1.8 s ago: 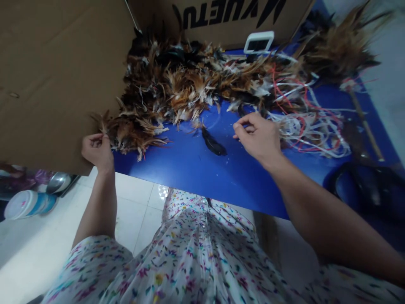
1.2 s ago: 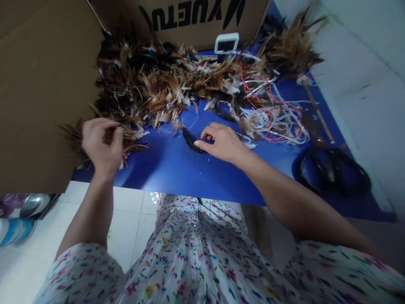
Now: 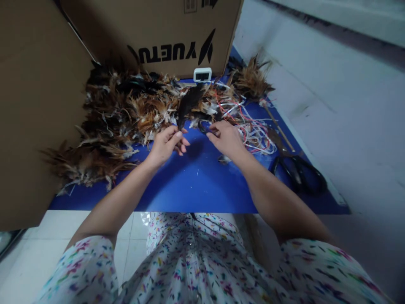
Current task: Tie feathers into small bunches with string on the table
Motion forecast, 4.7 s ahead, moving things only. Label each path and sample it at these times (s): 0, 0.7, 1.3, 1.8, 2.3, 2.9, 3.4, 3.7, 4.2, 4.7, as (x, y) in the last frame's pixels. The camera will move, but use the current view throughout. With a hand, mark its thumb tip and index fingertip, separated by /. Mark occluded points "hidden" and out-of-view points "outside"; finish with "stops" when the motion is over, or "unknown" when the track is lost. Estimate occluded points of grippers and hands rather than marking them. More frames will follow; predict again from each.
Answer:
bunch of black feathers: (188, 105) (176, 110) (178, 108) (183, 104) (194, 118) (195, 113) (180, 105) (185, 105) (202, 118) (200, 118)
dark feather: (204, 127) (204, 123) (229, 108) (215, 115) (210, 120) (209, 120) (196, 117) (202, 116) (210, 122) (208, 123)
left hand: (186, 131)/(185, 134) (193, 145)/(185, 143) (192, 140)/(185, 143) (193, 141)/(185, 142) (193, 144)/(186, 144) (195, 146)/(187, 146) (188, 137)/(180, 140) (190, 140)/(183, 142) (197, 148)/(191, 150) (196, 150)/(192, 153)
right hand: (207, 134)/(207, 131) (210, 129)/(207, 132) (218, 112)/(220, 117) (204, 123)/(210, 128) (199, 127)/(206, 132) (198, 129)/(206, 133) (216, 120)/(220, 118) (197, 132)/(201, 134) (188, 141)/(205, 151) (187, 142)/(202, 150)

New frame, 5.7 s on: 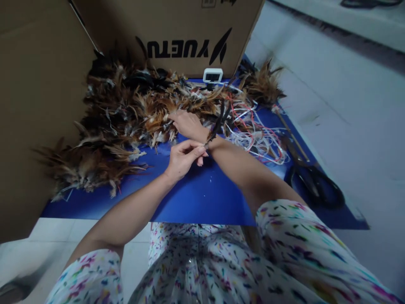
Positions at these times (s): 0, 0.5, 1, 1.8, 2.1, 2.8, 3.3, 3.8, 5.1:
bunch of black feathers: (218, 121) (201, 110) (181, 101) (177, 99) (176, 100) (174, 99) (173, 99) (176, 101) (188, 104)
long black feather: hidden hidden hidden hidden (222, 99) (227, 98) (232, 97) (241, 91) (231, 96)
left hand: (209, 147)/(204, 151) (202, 140)/(197, 144) (192, 131)/(188, 137) (189, 129)/(187, 136) (190, 129)/(186, 136) (187, 128)/(185, 135) (187, 127)/(185, 135) (191, 129)/(185, 136) (192, 140)/(194, 142)

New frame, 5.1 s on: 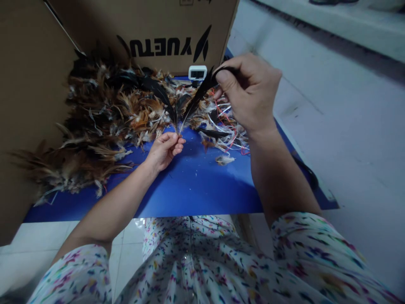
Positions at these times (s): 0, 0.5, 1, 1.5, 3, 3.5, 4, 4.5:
bunch of black feathers: (169, 101) (169, 100) (172, 99) (176, 102) (172, 94) (171, 94) (182, 103) (187, 105)
long black feather: (202, 90) (207, 89) (206, 84) (203, 86) (180, 73) (180, 74) hidden hidden
slim black feather: (214, 133) (214, 133) hidden hidden (201, 115) (202, 104) (196, 116) (193, 121)
left hand: (177, 136)/(178, 138) (178, 133)/(176, 137) (181, 135)/(180, 137) (183, 135)/(181, 138) (174, 128)/(173, 132) (174, 130)/(175, 133) (180, 132)/(178, 135) (182, 133)/(179, 137)
right hand: (219, 71)/(213, 82) (184, 107)/(195, 99) (176, 119)/(186, 125) (174, 118)/(185, 124) (210, 118)/(205, 115) (217, 103)/(209, 103) (211, 110)/(199, 115) (206, 113)/(199, 119)

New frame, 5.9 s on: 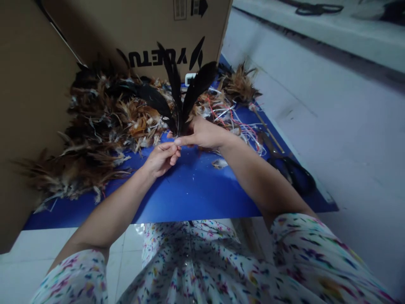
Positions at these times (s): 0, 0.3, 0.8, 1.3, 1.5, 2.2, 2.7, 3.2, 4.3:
bunch of black feathers: (178, 97) (183, 102) (181, 104) (156, 94) (158, 95) (156, 96) (154, 95) (148, 96) (156, 105)
left hand: (183, 146)/(178, 150) (184, 146)/(180, 150) (183, 143)/(181, 150) (169, 131)/(169, 138) (169, 131)/(169, 138) (168, 132)/(169, 137) (166, 132)/(168, 137) (168, 132)/(167, 137) (170, 136)/(171, 139)
right hand: (170, 143)/(178, 139) (171, 144)/(178, 143) (170, 141)/(178, 142) (184, 132)/(177, 129) (182, 136)/(179, 133) (180, 135)/(175, 128) (193, 101)/(190, 97) (194, 95)/(197, 87) (134, 81)/(124, 72)

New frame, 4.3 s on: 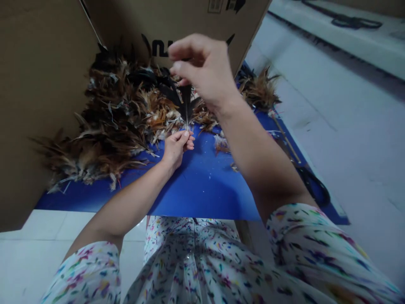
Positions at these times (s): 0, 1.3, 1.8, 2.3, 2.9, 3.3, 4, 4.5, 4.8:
bunch of black feathers: (184, 97) (176, 88) (179, 86) (180, 87) (210, 99) (235, 112) (227, 115) (209, 103) (195, 102)
left hand: (191, 130)/(192, 134) (187, 127)/(188, 131) (192, 127)/(191, 132) (193, 127)/(191, 133) (209, 139)/(205, 145) (217, 151)/(212, 154) (217, 154)/(211, 160) (214, 145)/(207, 150) (206, 136)/(201, 143)
right hand: (173, 67)/(168, 56) (223, 101)/(231, 96) (226, 114)/(224, 114) (236, 118)/(234, 116) (219, 141)/(218, 137) (212, 144)/(212, 148) (208, 147)/(210, 153) (227, 134)/(224, 133) (237, 127)/(230, 124)

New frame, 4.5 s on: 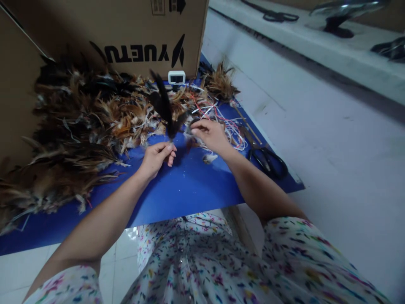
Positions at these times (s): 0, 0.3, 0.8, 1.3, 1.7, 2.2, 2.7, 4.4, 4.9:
bunch of black feathers: (165, 106) (151, 107) (148, 106) (146, 109) (147, 110) (146, 108) (153, 108) (153, 105) (158, 104)
short dark downy feather: hidden hidden (208, 101) (180, 121) (174, 126) (177, 130) (177, 123) (170, 118) hidden
left hand: (178, 146)/(176, 151) (170, 137)/(168, 145) (169, 137)/(168, 145) (167, 138)/(167, 144) (169, 139)/(168, 145) (168, 140)/(167, 147) (171, 140)/(169, 148) (169, 138)/(168, 145) (172, 143)/(170, 148)
right hand: (192, 132)/(190, 132) (202, 123)/(196, 121) (209, 103)/(202, 102) (184, 111)/(182, 115) (176, 118)/(176, 124) (168, 141)/(167, 138) (167, 133)/(169, 131) (173, 128)/(175, 121) (159, 139)/(171, 140)

